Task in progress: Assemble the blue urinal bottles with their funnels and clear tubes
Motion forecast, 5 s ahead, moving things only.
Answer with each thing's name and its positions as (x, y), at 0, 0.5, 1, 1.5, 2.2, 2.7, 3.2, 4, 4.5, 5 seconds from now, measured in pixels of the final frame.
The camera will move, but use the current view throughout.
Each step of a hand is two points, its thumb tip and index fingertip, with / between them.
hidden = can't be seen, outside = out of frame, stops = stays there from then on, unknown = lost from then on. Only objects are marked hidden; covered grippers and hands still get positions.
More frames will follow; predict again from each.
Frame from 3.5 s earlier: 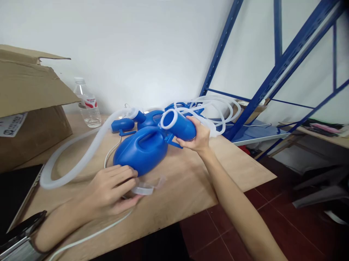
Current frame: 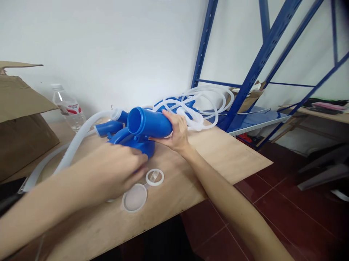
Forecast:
blue funnel with handle: (152, 124) (142, 135) (124, 162) (129, 169) (129, 171) (145, 184) (122, 163) hidden hidden hidden
coiled clear tube with connector: (188, 117) (188, 117) (188, 117) (182, 130) (186, 128) (188, 132) (211, 120) (190, 128) (190, 128) (196, 132)
right hand: (148, 138)/(158, 112) (141, 152)/(145, 115) (163, 152)/(155, 152) (153, 149)/(157, 166) (184, 134)/(172, 138) (179, 136)/(180, 148) (190, 130)/(197, 135) (204, 145)/(207, 143) (159, 123)/(154, 116) (145, 129)/(146, 125)

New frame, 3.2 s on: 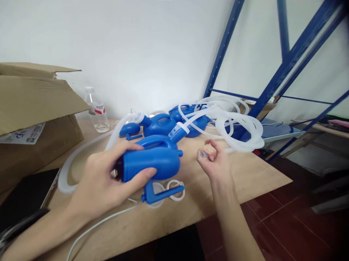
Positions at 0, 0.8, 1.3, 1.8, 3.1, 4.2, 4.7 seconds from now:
blue funnel with handle: (152, 165) hidden hidden hidden (91, 179) stops
blue urinal bottle: (155, 144) (155, 144) (155, 144) (155, 144) (153, 163) (152, 152) (152, 152)
coiled clear tube with connector: (238, 132) (223, 139) (223, 139) (222, 141) (225, 145) (251, 163) (251, 163)
right hand: (209, 139)/(217, 143) (220, 153)/(223, 152) (182, 130)/(177, 122) (165, 134)/(166, 130) (189, 97)/(188, 109) (177, 119)/(179, 131) (176, 123)/(181, 132)

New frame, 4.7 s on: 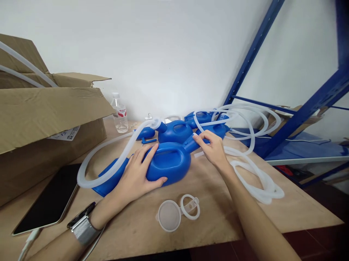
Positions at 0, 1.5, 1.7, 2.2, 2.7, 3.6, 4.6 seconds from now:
blue urinal bottle: (167, 162) (201, 167) (199, 164) (195, 156) (196, 155) (199, 155) (199, 156)
left hand: (164, 174)/(159, 143) (187, 165)/(189, 154) (182, 152)/(186, 152) (186, 156)/(175, 160) (185, 146)/(175, 151) (187, 147)/(173, 147) (179, 153)/(174, 147)
right hand: (194, 134)/(198, 143) (209, 201)/(210, 171) (192, 181)/(195, 141) (174, 155)/(176, 148) (175, 151)/(177, 144) (174, 148)/(178, 141) (176, 148)/(178, 140)

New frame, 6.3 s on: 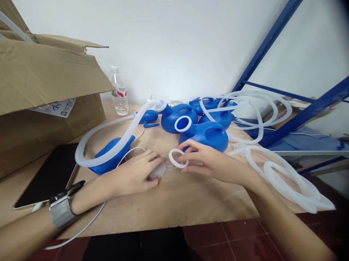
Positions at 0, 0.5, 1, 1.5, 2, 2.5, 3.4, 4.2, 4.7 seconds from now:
blue funnel with handle: (111, 155) (114, 157) (114, 155) (147, 142) (152, 141) (153, 148) (150, 148) (147, 139) (149, 139)
white plastic ring: (178, 158) (154, 166) (164, 161) (169, 146) (173, 141) (175, 145) (172, 145) (167, 134) (170, 136)
thick corrugated clear hose: (115, 147) (104, 127) (100, 119) (108, 139) (108, 139) (108, 139) (108, 139) (104, 126) (99, 121)
left hand: (158, 178)/(168, 165) (139, 140)/(132, 138) (137, 126)/(136, 124) (139, 124)/(141, 123) (145, 138)/(144, 121) (156, 160)/(154, 135) (154, 159)/(152, 134) (151, 150)/(134, 109) (150, 148)/(115, 103)
right hand: (180, 171)/(171, 164) (153, 182)/(145, 155) (162, 179)/(154, 154) (159, 161)/(164, 133) (164, 154)/(167, 128) (167, 154)/(166, 130) (155, 143)/(157, 124) (164, 143)/(162, 118) (164, 145)/(163, 124)

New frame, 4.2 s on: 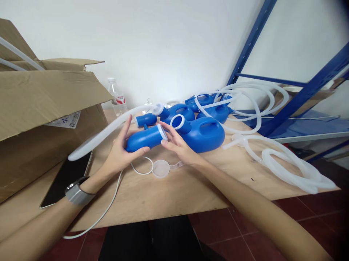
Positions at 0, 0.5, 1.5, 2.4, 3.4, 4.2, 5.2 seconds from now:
blue funnel with handle: (145, 139) (147, 139) (139, 133) (148, 144) (145, 143) (147, 143) (148, 142)
clear lid with strap: (161, 169) (161, 169) (160, 164) (169, 136) (159, 129) (164, 135) (167, 142)
white plastic ring: (162, 133) (165, 134) (154, 122) (164, 137) hidden hidden hidden
thick corrugated clear hose: (106, 132) (102, 128) (110, 143) stops
left hand: (150, 148)/(131, 114) (149, 147)/(114, 111) (145, 142)/(135, 124) (150, 154)/(146, 134) (149, 153)/(144, 132) (148, 152)/(146, 133) (150, 153)/(144, 130)
right hand: (160, 141)/(157, 119) (159, 142)/(159, 124) (158, 175)/(154, 158) (172, 137)/(178, 139) (152, 130)/(147, 126) (159, 135)/(153, 128) (159, 131)/(158, 140)

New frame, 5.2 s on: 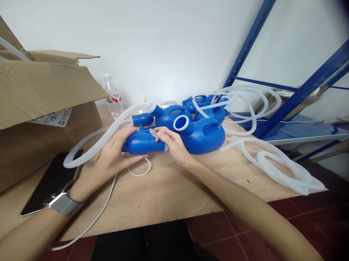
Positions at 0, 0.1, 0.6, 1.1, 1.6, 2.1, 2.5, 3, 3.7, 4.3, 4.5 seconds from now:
blue funnel with handle: (145, 143) (145, 143) (145, 144) (146, 144) (145, 143) (146, 144) (147, 145) (146, 150) stops
clear lid with strap: (164, 143) (165, 142) (161, 138) (163, 131) (160, 136) (163, 133) (164, 132) (162, 139) (159, 135) (161, 136) (163, 138)
left hand: (146, 155)/(140, 130) (147, 156)/(140, 131) (148, 148)/(144, 133) (149, 154)/(142, 132) (148, 152)/(143, 131) (147, 155)/(144, 137) (147, 155)/(140, 130) (148, 161)/(140, 138) (144, 158)/(131, 131) (144, 158)/(132, 132) (144, 158)/(134, 133)
right hand: (156, 131)/(155, 141) (158, 131)/(159, 140) (159, 135)/(162, 141) (166, 124)/(158, 126) (157, 131)/(157, 138) (162, 125)/(163, 136) (164, 124)/(164, 137) (167, 123)/(156, 134) (155, 133)/(148, 128) (159, 134)/(150, 132) (156, 133)/(152, 135)

